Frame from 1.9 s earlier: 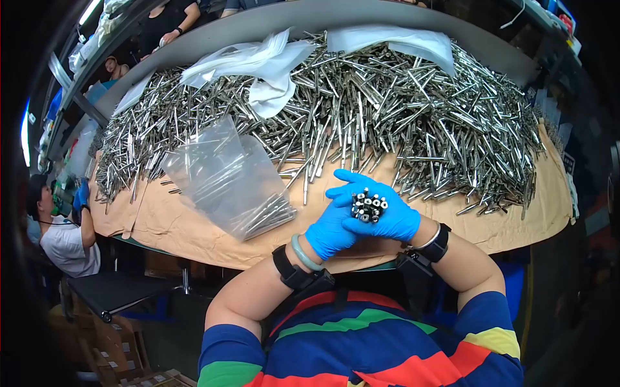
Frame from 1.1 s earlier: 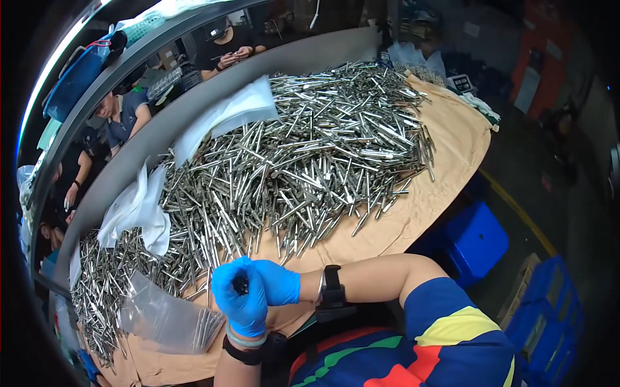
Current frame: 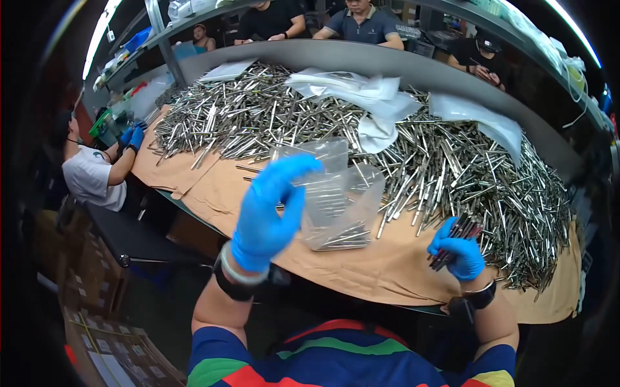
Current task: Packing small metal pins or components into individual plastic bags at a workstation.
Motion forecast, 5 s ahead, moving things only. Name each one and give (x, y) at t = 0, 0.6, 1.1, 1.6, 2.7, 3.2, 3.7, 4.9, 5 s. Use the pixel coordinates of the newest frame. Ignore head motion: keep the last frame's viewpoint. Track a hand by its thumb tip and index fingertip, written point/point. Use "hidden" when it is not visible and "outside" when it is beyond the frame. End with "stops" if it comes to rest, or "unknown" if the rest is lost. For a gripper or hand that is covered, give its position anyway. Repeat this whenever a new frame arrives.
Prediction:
bundle of metal pins: (455, 242) (350, 109) (295, 129) (316, 168) hidden hidden hidden hidden hidden
clear plastic bag with a few pins: (347, 208) (332, 205) (325, 211) (326, 213) (330, 211) (341, 205) (340, 204) (342, 217) (342, 217)
clear plastic bag filled with pins: (312, 193) (312, 193) (312, 193) (312, 193) (312, 193) (312, 193) (312, 193) (313, 173) (314, 169)
left hand: (302, 195)/(317, 165) (295, 199)/(300, 194) (288, 187)/(288, 183) (286, 181)/(285, 177) (303, 184)/(305, 177) (318, 171)/(318, 166) (325, 168)/(318, 165) (300, 172)/(289, 185) (294, 165)/(283, 178)
right hand: (443, 243)/(446, 233) (327, 119)/(323, 107) (278, 150)/(273, 137) (318, 189)/(316, 182) (374, 185)/(358, 159) (458, 272)/(455, 255) (465, 285)/(462, 281) (451, 297)/(446, 295) (455, 295)/(449, 294)

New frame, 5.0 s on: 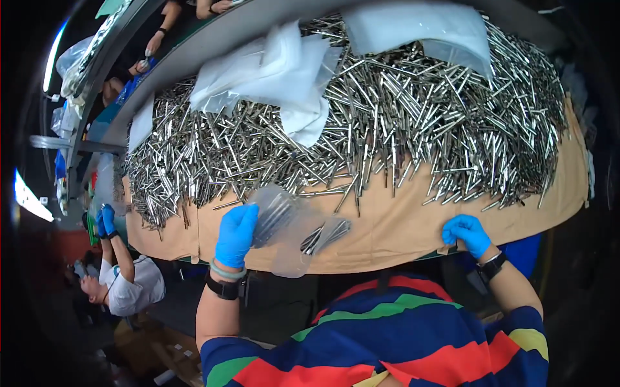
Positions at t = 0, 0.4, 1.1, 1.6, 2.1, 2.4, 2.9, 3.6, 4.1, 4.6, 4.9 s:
clear plastic bag filled with pins: (271, 215) (192, 239) (380, 184) (467, 185) (512, 254) (497, 243) (488, 225) (544, 210) (571, 184) (563, 176) (559, 176)
white cloth work gloves: hidden (592, 171) (592, 171) (592, 171) (592, 171) (592, 171) (592, 171) (589, 160) (580, 173) stops
left hand: (254, 208)/(255, 222) (147, 252)/(149, 237) (284, 114)/(280, 84) (467, 176)/(464, 156) (521, 252)/(525, 238) (502, 242)/(505, 228) (493, 225)/(489, 220) (558, 204)/(551, 220) (580, 175)/(578, 185) (570, 169)/(569, 178) (565, 170)/(563, 176)
right hand: (452, 229)/(446, 228) (471, 235)/(466, 230) (519, 281)/(517, 277) (527, 295)/(525, 292) (553, 291)/(553, 287) (561, 267)/(562, 261) (580, 249)/(579, 242) (589, 177)/(594, 165) (583, 184)/(582, 176) stops

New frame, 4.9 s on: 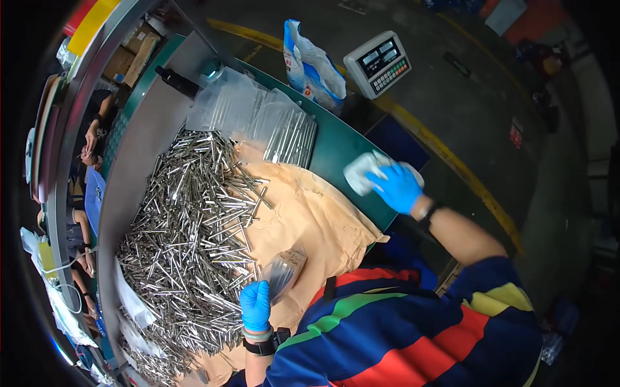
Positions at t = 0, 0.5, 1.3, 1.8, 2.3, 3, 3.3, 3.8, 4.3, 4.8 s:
clear plastic bag filled with pins: (282, 274) (278, 273) (277, 274) (280, 269) (279, 271) (280, 269) (283, 272) (273, 266) (284, 268) (323, 208)
white cloth work gloves: (370, 172) (376, 160) (379, 193) (347, 158) (369, 189) hidden (41, 212) stops
clear plastic bag filled with pins: (289, 135) (289, 135) (289, 135) (289, 135) (289, 135) (289, 135) (289, 135) (289, 135) (289, 135) (299, 143)
left hand: (265, 284)/(269, 290) (251, 281)/(258, 287) (250, 279)/(257, 284) (256, 268)/(263, 273) (274, 261)/(280, 268) (281, 255)/(286, 256) (281, 260)/(287, 258) (278, 267)/(277, 275) (278, 277)/(279, 271) (323, 229)/(324, 219)
right hand: (379, 187)/(369, 177) (387, 178)/(378, 160) (374, 212)/(359, 200) (344, 173)/(329, 159) (366, 192)/(354, 175) unknown

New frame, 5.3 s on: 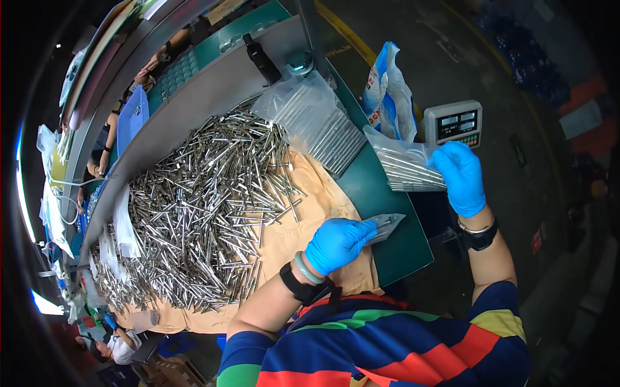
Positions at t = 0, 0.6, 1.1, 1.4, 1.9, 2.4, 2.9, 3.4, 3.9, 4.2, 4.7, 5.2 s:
clear plastic bag filled with pins: (383, 227) (369, 219) stops
clear plastic bag filled with pins: (405, 164) (356, 191) (357, 191) (361, 192) (361, 192) (361, 192) (361, 192) hidden hidden hidden hidden hidden
clear plastic bag filled with pins: (334, 143) (334, 143) (328, 146) (330, 146) (335, 174) (349, 176) (349, 176) (349, 176) hidden hidden hidden hidden
clear plastic bag filled with pins: hidden hidden hidden hidden (297, 120) (297, 120) (314, 130) (342, 152) (354, 158) stops
clear plastic bag filled with pins: hidden hidden hidden hidden hidden hidden (291, 105) (291, 105) (291, 105) (288, 110) (307, 119) (328, 133)
left hand: (371, 234)/(376, 223) (360, 217)/(363, 209) (364, 219)/(363, 211) (364, 212)/(359, 205) (357, 212)/(362, 198) (365, 209)/(359, 207) (365, 211)/(364, 205) (361, 208)/(365, 200) (366, 204)/(362, 204) stops
right hand: (434, 155)/(431, 162) (371, 199)/(372, 198) (326, 131)/(315, 121) (334, 136)/(334, 132) (349, 179)/(351, 176) (306, 111)/(292, 96) (322, 127)/(330, 125) (360, 177)/(361, 176) (350, 152)/(331, 144) (292, 94)/(278, 77) (318, 113)/(321, 110) (338, 132)/(337, 130)

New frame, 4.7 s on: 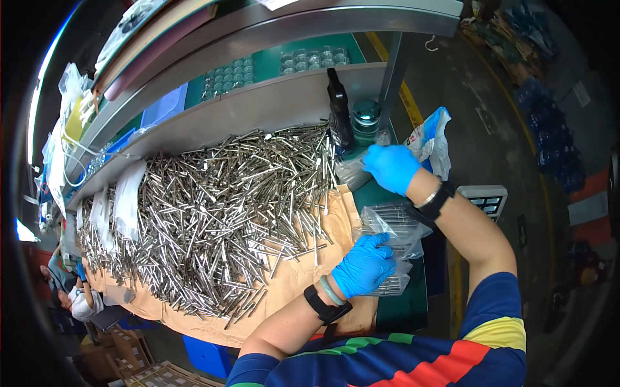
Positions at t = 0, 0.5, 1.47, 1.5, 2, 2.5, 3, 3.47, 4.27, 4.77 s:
clear plastic bag filled with pins: (356, 169) (372, 190) (384, 199) stops
right hand: (370, 169)/(373, 166) (383, 194)/(383, 191) (403, 170)/(404, 154) (403, 166)/(405, 152) (381, 161)/(391, 141) (377, 168)/(381, 136) (371, 147)/(380, 122) (360, 139)/(375, 116) (363, 138)/(380, 120) (362, 138)/(379, 120)

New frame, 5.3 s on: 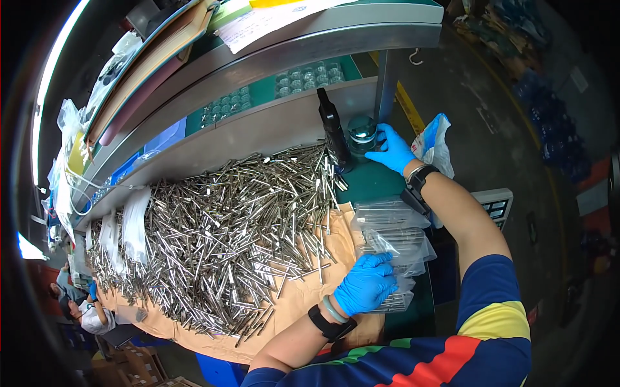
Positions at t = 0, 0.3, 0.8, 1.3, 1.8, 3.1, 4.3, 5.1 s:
clear plastic bag filled with pins: (386, 216) (386, 216) (386, 216) (386, 216) (386, 216) (386, 216) (386, 216) (372, 219)
teal glass jar with metal lid: (362, 134) (361, 135) (364, 137) (365, 144) (366, 145) hidden (77, 115) (77, 115)

